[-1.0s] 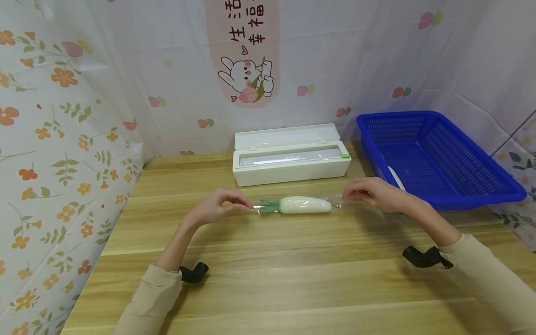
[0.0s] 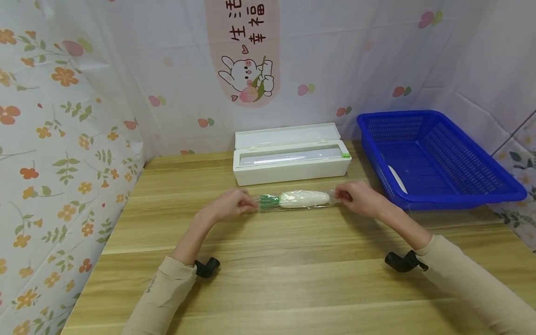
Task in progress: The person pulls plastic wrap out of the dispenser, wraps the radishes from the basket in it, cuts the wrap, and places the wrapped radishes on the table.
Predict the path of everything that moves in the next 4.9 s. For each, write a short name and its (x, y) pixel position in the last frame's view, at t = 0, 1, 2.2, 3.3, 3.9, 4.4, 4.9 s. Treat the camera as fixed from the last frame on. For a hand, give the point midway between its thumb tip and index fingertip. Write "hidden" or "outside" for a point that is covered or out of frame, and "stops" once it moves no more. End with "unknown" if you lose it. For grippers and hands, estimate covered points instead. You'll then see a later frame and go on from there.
white radish in plastic wrap: (297, 199) (296, 201) (298, 183) (297, 181) (299, 184) (297, 180) (296, 178)
left hand: (258, 211) (273, 206) (263, 189) (254, 182) (252, 187) (254, 186) (254, 181)
right hand: (344, 200) (321, 203) (339, 171) (343, 171) (348, 174) (346, 177) (341, 177)

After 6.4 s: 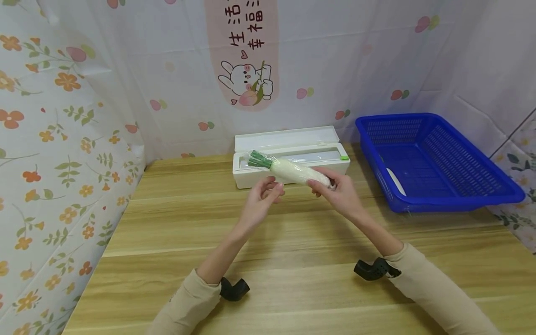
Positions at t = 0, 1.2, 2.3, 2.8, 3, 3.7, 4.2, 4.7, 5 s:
white radish in plastic wrap: (291, 171) (266, 172) (226, 183) (203, 184) (195, 185) (167, 181) (158, 180) (152, 183) (155, 185)
left hand: (281, 180) (269, 168) (227, 171) (206, 175) (196, 176) (167, 184) (158, 181) stops
right hand: (312, 176) (298, 176) (331, 156) (340, 155) (341, 156) stops

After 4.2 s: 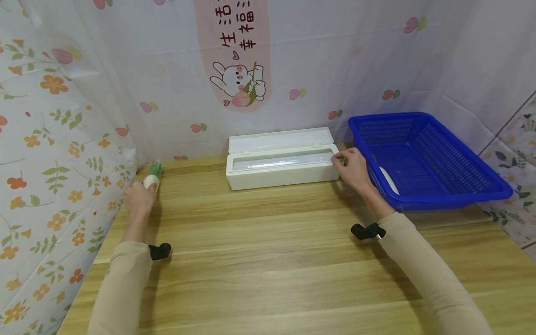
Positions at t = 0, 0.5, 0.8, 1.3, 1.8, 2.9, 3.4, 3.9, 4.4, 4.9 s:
white radish in plastic wrap: (150, 183) (144, 186) (147, 189) (149, 189) (143, 193) stops
left hand: (150, 184) (142, 183) (146, 184) (151, 178) (174, 174) (241, 165) (241, 164) (239, 161) (238, 158) (237, 154)
right hand: (338, 158) (338, 158) (337, 158) (337, 157) (337, 157) (336, 159) (336, 157) (335, 150) (334, 146) (330, 143)

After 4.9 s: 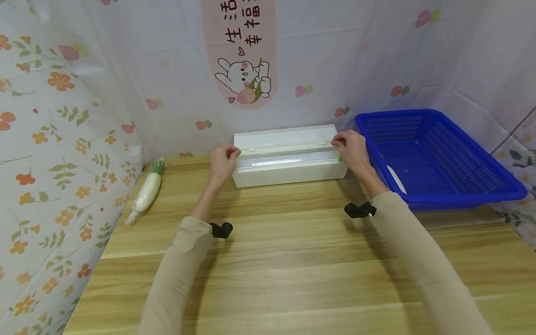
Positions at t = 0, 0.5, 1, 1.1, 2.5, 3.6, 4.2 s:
clear plastic wrap sheet: (287, 154) (287, 148) (287, 142) (286, 141) (288, 128) (289, 126) (290, 136)
left hand: (242, 151) (239, 143) (234, 132) (233, 130) (223, 104) (221, 99) (222, 120)
right hand: (337, 141) (340, 130) (344, 117) (345, 114) (352, 84) (365, 78) (367, 106)

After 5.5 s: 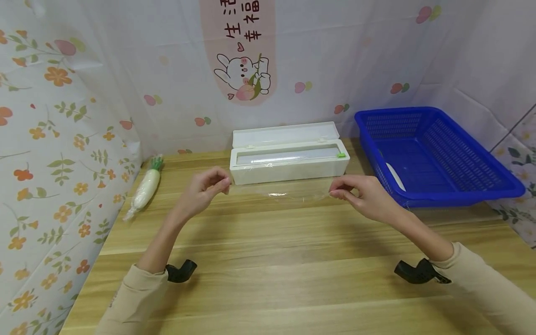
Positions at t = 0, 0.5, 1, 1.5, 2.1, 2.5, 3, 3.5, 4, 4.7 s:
clear plastic wrap sheet: (285, 180) (288, 186) (293, 194) stops
left hand: (232, 184) (241, 205) (248, 228) stops
right hand: (335, 195) (340, 214) (350, 222) (351, 224) (350, 217) (350, 218) (348, 212) (352, 185) (379, 149) (399, 153)

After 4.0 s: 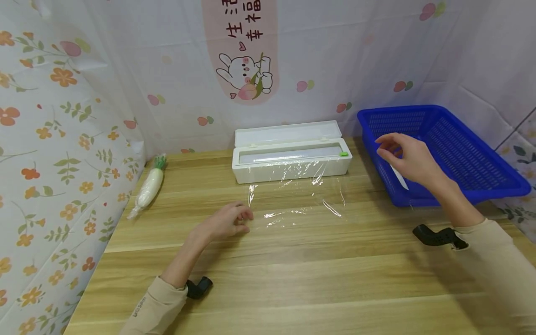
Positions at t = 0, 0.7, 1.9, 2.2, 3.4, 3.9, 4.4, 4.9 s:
white radish with green leaves: (399, 177) (399, 177) (396, 151) (400, 138) (319, 157) (300, 179) (291, 194) (291, 197)
right hand: (382, 148) (402, 152) (403, 152) (406, 137) (332, 161) (309, 181) (298, 195) (296, 198)

